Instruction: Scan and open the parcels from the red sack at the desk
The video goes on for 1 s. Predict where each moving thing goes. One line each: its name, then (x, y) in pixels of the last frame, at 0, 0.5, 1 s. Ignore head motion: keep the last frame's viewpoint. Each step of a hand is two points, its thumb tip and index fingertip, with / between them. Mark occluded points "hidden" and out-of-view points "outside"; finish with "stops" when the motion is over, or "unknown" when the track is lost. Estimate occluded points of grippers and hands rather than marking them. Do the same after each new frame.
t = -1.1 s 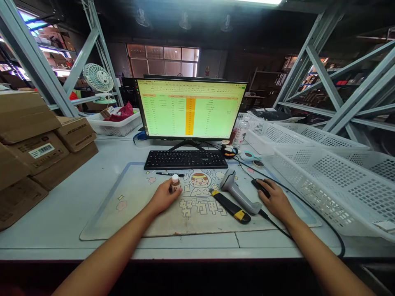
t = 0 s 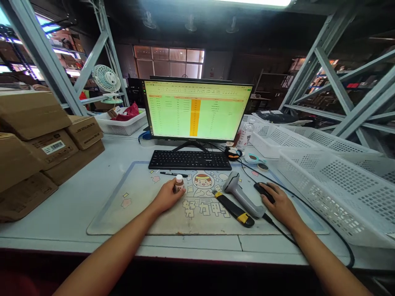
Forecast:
right hand: (263, 194)/(259, 184) (261, 195)/(258, 185) (259, 187)/(258, 174)

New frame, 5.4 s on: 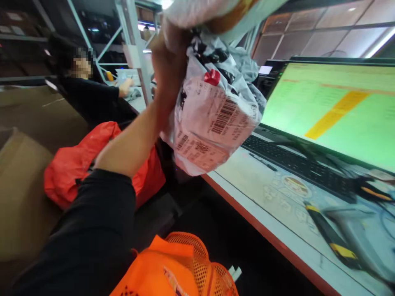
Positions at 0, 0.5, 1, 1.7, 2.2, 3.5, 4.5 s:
grey SF poly mailer with red stripe: (168, 123) (204, 129) (208, 99) (177, 109) (165, 162) (172, 172) (259, 197)
white mailer with orange band: (225, 15) (245, 92) (241, 107) (217, 104) (219, 118) (205, 126) (201, 132)
crumpled white and black poly mailer: (213, 111) (228, 128) (221, 134) hidden hidden (226, 119) (226, 119)
flat brown envelope: hidden hidden (196, 119) (179, 157) (143, 201) (152, 203) (234, 184)
left hand: (175, 27)/(172, 25) (230, 95)/(231, 90) (226, 107)/(232, 104) (153, 99)/(143, 95) (133, 129)/(122, 128) (145, 138)/(138, 138) (262, 161)/(261, 158)

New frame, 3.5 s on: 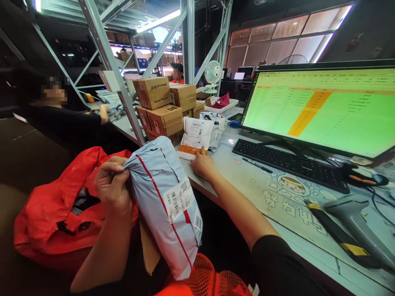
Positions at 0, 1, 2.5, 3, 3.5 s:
grey SF poly mailer with red stripe: (168, 204) (263, 208) (260, 208) (256, 207) (244, 205)
flat brown envelope: (149, 247) (236, 204) (233, 193) stops
grey barcode scanner: (363, 228) (363, 228) outside (355, 184) (368, 228)
left hand: (132, 171)/(124, 172) (257, 170)/(255, 164) (248, 169)/(241, 163) (246, 169)/(242, 164) (236, 170)/(231, 164)
right hand: (192, 160)/(197, 150) (291, 204)/(281, 193) (377, 209)/outside (343, 198)/(354, 207) (363, 205)/(373, 210)

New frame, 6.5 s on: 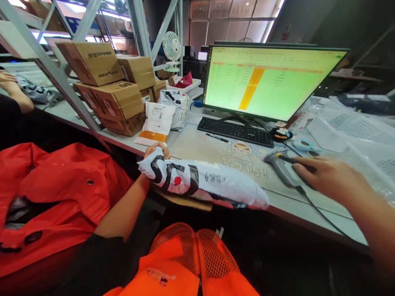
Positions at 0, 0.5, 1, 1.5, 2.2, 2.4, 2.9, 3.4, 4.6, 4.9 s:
grey SF poly mailer with red stripe: (204, 181) (204, 171) (202, 165) (200, 159) (207, 156) (207, 156) (211, 155) (209, 155) (201, 154) (201, 159)
black and yellow utility knife: (296, 163) (231, 178) (276, 170) (264, 176) stops
right hand: (291, 158)/(290, 157) (240, 183)/(231, 175) (274, 172)/(273, 167) (204, 172)/(203, 159) (201, 178)/(202, 173) (199, 176)/(201, 172) (195, 166)/(201, 168) (189, 172)/(201, 176) (185, 183)/(189, 180) (197, 197)/(198, 201)

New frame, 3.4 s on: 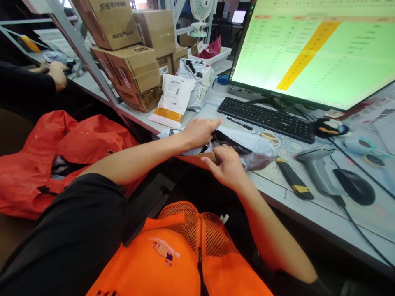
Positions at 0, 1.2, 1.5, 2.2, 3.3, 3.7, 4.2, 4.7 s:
grey SF poly mailer with red stripe: (225, 144) (217, 141) (216, 147) (222, 150) stops
left hand: (207, 131)/(215, 123) (203, 119)/(209, 111) (202, 122)/(209, 111) (201, 158)/(202, 145) (205, 151)/(212, 139) (223, 157)/(227, 147) (227, 153)/(228, 148) (220, 133)/(221, 130)
right hand: (200, 159)/(213, 166) (194, 170)/(199, 168) (205, 187)/(206, 191) (220, 178)/(220, 169) (238, 157)/(231, 149) (236, 158)/(230, 158) (230, 160)/(226, 164) (225, 177)/(223, 180)

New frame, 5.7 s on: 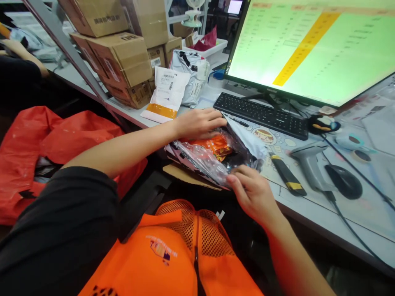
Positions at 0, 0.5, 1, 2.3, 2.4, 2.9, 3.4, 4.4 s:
grey SF poly mailer with red stripe: (216, 150) (216, 156) (216, 163) (175, 138) stops
orange printed bag with white handles: (213, 146) (220, 151) (157, 95) (208, 113) (211, 112) (214, 112) (217, 114) (240, 131)
left hand: (216, 131)/(221, 126) (208, 156)/(211, 142) (176, 128)/(165, 117) (192, 101)/(205, 101) (193, 101)/(209, 102) (194, 103)/(211, 102) (199, 111)/(207, 110) (211, 119)/(223, 123)
right hand: (227, 176)/(226, 185) (230, 168)/(236, 144) (243, 168)/(243, 150) (225, 144)/(217, 123) (229, 144)/(221, 129) (231, 143)/(222, 134) (274, 107)/(263, 114) (285, 108)/(291, 118)

